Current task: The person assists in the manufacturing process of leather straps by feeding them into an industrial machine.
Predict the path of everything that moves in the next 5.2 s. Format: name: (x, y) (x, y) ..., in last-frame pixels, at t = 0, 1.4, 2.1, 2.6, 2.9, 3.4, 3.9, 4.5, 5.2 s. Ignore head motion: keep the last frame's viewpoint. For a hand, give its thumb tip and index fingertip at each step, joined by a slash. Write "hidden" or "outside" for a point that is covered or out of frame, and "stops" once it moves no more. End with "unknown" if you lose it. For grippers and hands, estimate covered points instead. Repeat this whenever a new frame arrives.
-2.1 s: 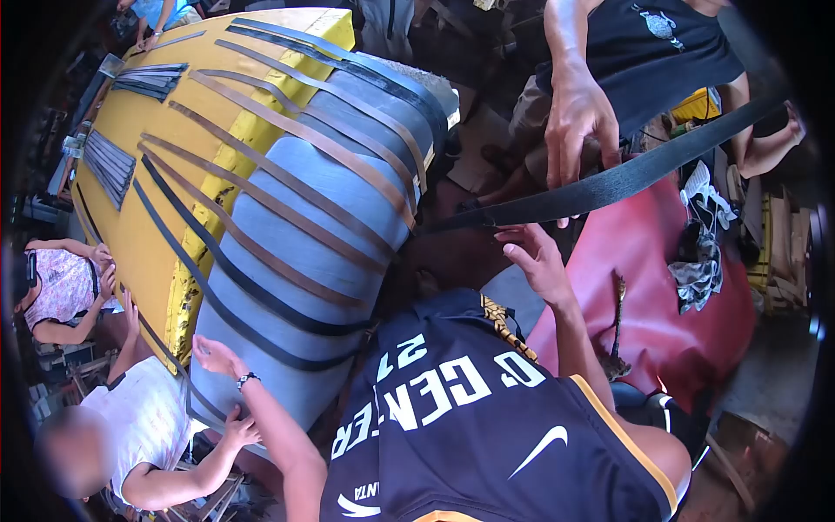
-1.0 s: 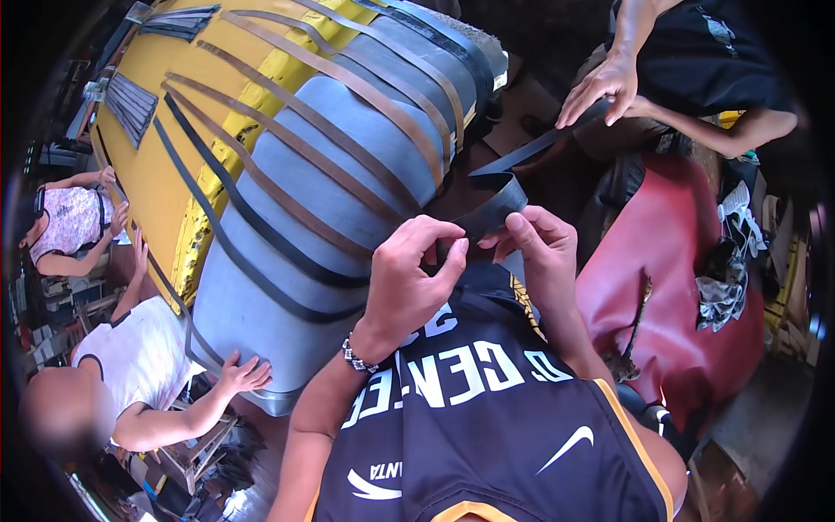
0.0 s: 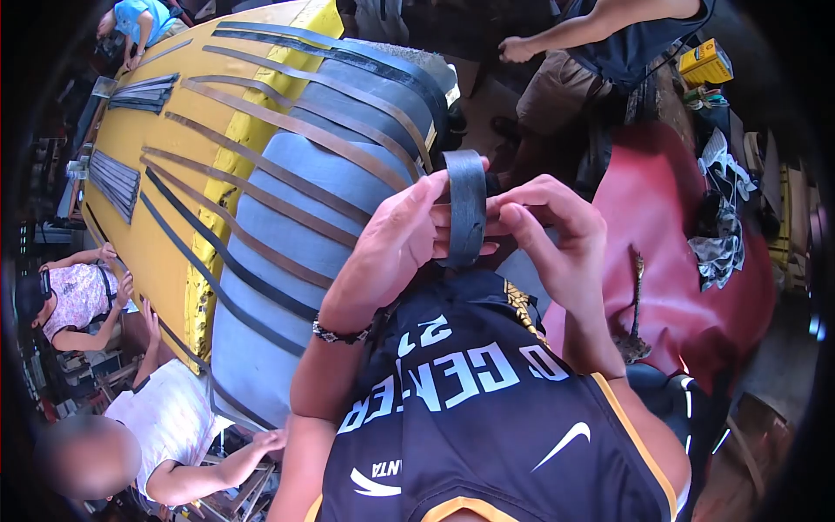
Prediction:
black leather strap: (466, 202) (513, 190) (509, 187) (494, 179) (490, 180) (495, 165) (495, 160) (498, 159) (488, 147)
left hand: (409, 165)/(483, 167) (458, 155)/(515, 155) (453, 135)/(517, 139) (429, 128)/(495, 127) (427, 137)/(490, 128) (430, 152)/(489, 111) (399, 128)/(484, 98) (402, 143)/(478, 97) (413, 152)/(471, 92)
right hand: (504, 214)/(498, 203) (536, 236)/(549, 224) (549, 258)/(566, 252) (549, 230)/(557, 220) (567, 201)/(577, 198) (582, 202)/(583, 187) (579, 198)/(588, 183) (579, 190)/(593, 161) (516, 208)/(527, 193)

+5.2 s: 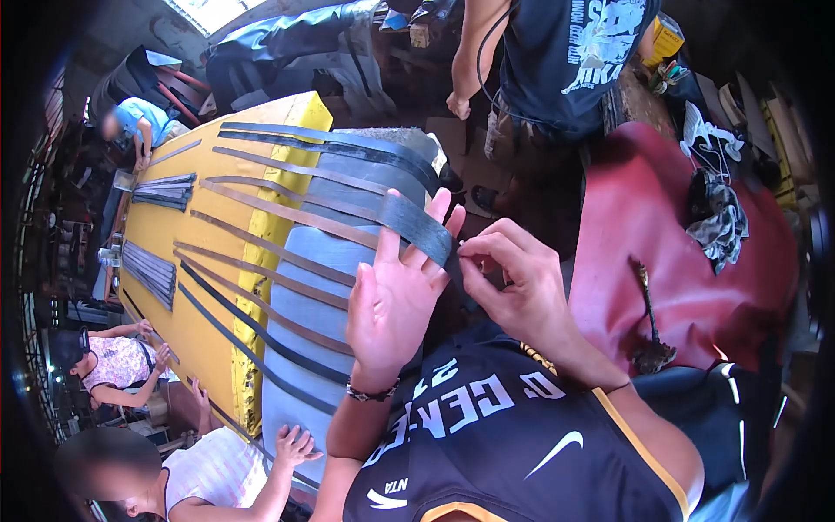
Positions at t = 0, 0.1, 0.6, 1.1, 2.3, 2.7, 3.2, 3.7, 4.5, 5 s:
black leather strap: (423, 230) (422, 230) (430, 230) (435, 234) (437, 253) (440, 252) (431, 257) (448, 249) (448, 265) (420, 239)
left hand: (351, 259)/(405, 188) (358, 266)/(407, 190) (436, 302)/(410, 202) (458, 276)/(421, 204) (441, 273)/(415, 206) (430, 264)/(426, 208) (420, 271)/(414, 209) (450, 280)/(427, 207) (442, 285)/(422, 222) (440, 275)/(422, 217)
right hand: (467, 267)/(469, 253) (463, 267)/(468, 254) (467, 272)/(472, 256) (474, 280)/(482, 270) (651, 194)/(640, 198) (580, 221)/(574, 218) (537, 240)/(531, 238) (530, 225)/(530, 248) (593, 190)/(591, 190) (603, 174)/(606, 173)

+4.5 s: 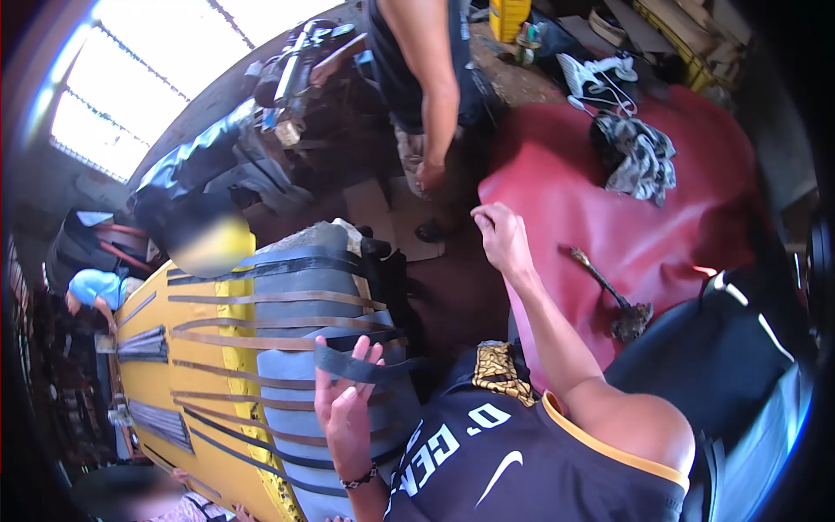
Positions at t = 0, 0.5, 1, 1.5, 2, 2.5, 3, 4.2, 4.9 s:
black leather strap: (355, 367) (327, 352) (301, 379) (319, 378) (314, 363) (318, 358) (320, 361) (328, 352) (336, 363)
left hand: (351, 389)/(324, 338) (350, 379)/(325, 331) (323, 407)/(299, 356) (295, 400)/(294, 350) (310, 393)/(296, 347) (335, 386)/(305, 345) (330, 378)/(303, 343) (362, 376)/(313, 344) (338, 377)/(325, 344)
right hand: (482, 214)/(480, 214) (502, 178)/(505, 175) (559, 153)/(549, 151) (416, 291)/(411, 285) (353, 371)/(349, 363) (360, 368)/(356, 361) (362, 362)/(358, 357) (363, 363)/(359, 349) (368, 365)/(357, 357)

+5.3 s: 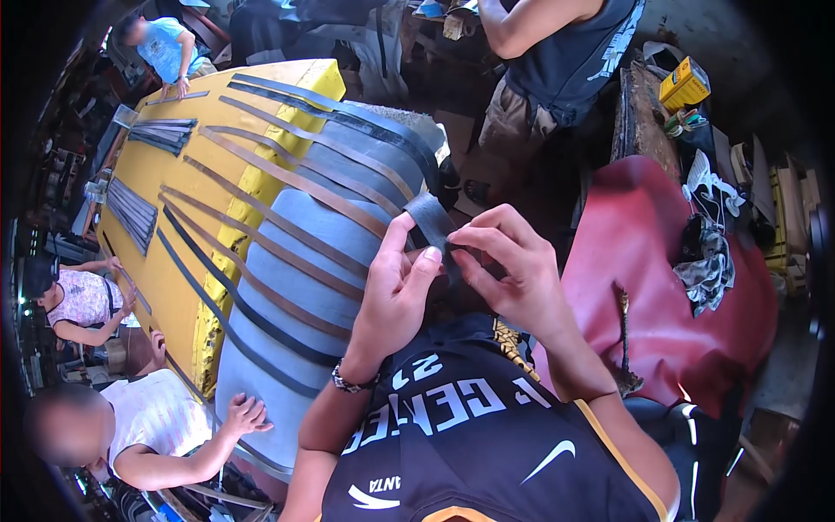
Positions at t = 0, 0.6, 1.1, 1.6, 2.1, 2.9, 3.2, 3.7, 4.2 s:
black leather strap: (433, 222) (435, 220) (439, 219) (448, 217) (453, 211) (450, 210) (455, 208) (465, 204) (454, 223)
left hand: (435, 249)/(430, 211) (433, 255)/(431, 213) (439, 249)/(433, 208) (450, 253)/(441, 215) (453, 245)/(448, 203) (452, 245)/(445, 205) (463, 245)/(450, 203) (468, 244)/(460, 207) (450, 233)/(454, 196)
right hand: (460, 259)/(457, 238) (464, 260)/(465, 247) (474, 259)/(474, 241) (478, 262)/(477, 248) (486, 249)/(495, 243) (491, 256)/(493, 239) (482, 251)/(486, 236) (476, 253)/(489, 242) (528, 226)/(540, 227)

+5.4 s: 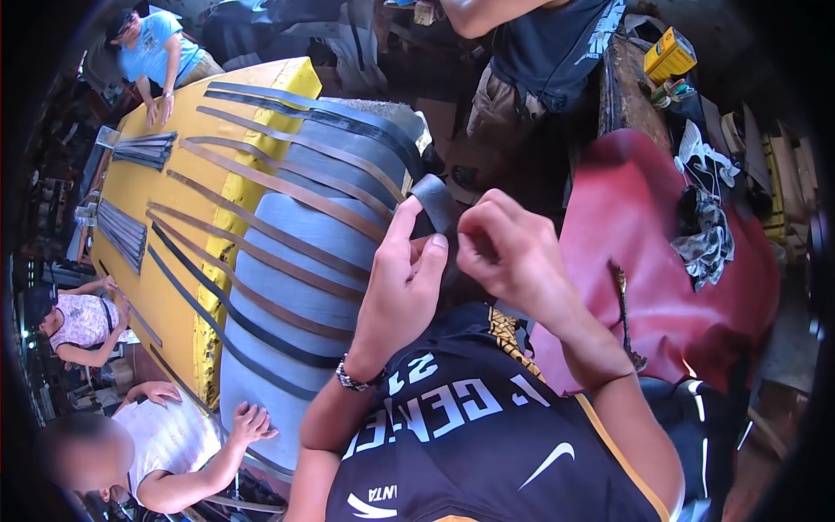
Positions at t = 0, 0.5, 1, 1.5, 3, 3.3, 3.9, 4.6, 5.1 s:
black leather strap: (436, 202) (444, 221) (422, 235) (422, 264) (199, 418) (187, 375) (206, 409) (208, 393) (208, 393)
brown leather strap: (235, 279) (235, 279) (235, 279) (235, 279) (235, 279) (235, 279) (235, 279) (235, 279) (245, 316)
left hand: (439, 239)/(426, 198) (426, 230)/(444, 193) (393, 225)/(430, 208) (355, 340)/(378, 339) outside (279, 505)/(273, 487) (295, 456)/(302, 446) (296, 438)/(303, 436) (307, 418)/(308, 413)
right hand: (463, 242)/(470, 231) (529, 215)/(520, 220) (521, 190)/(473, 176) (530, 149)/(490, 143) (58, 298)/(63, 297) (51, 311)/(58, 308) (200, 314)/(209, 302) (301, 335)/(308, 338) (319, 407)/(314, 397)

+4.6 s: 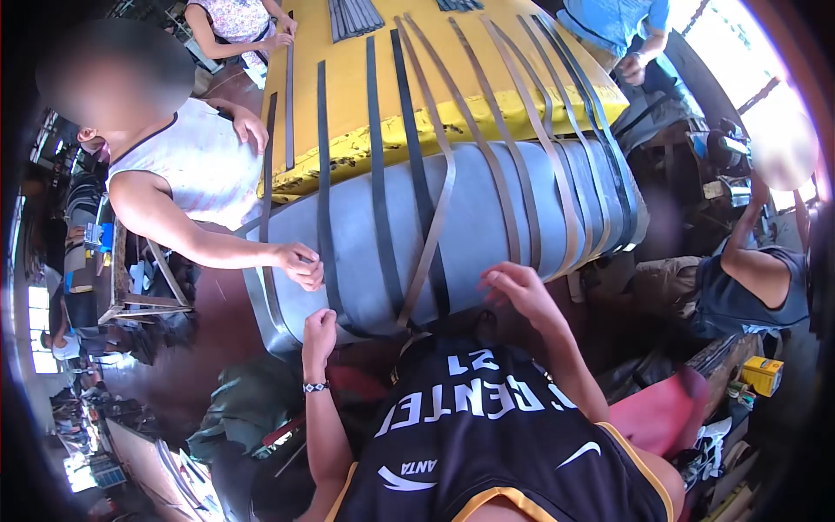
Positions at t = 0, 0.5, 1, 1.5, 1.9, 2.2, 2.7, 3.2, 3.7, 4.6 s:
brown leather strap: (446, 189) (444, 196) (444, 178) (448, 149) stops
left hand: (332, 311)/(334, 313) (378, 314)/(377, 310) (406, 309)/(415, 302) (426, 302)/(433, 296) (490, 317)/(499, 310) (539, 295)/(543, 296) (646, 267)/(652, 273) (666, 252)/(664, 260) (663, 243)/(655, 258) (683, 249)/(680, 250)
right hand: (491, 274)/(482, 277) (410, 323)/(403, 307) (462, 308)/(463, 307) (509, 318)/(509, 311) (502, 318)/(513, 306) (541, 296)/(542, 288) (658, 276)/(656, 265) (687, 272)/(686, 259) (683, 272)/(674, 270) (695, 256)/(688, 261)

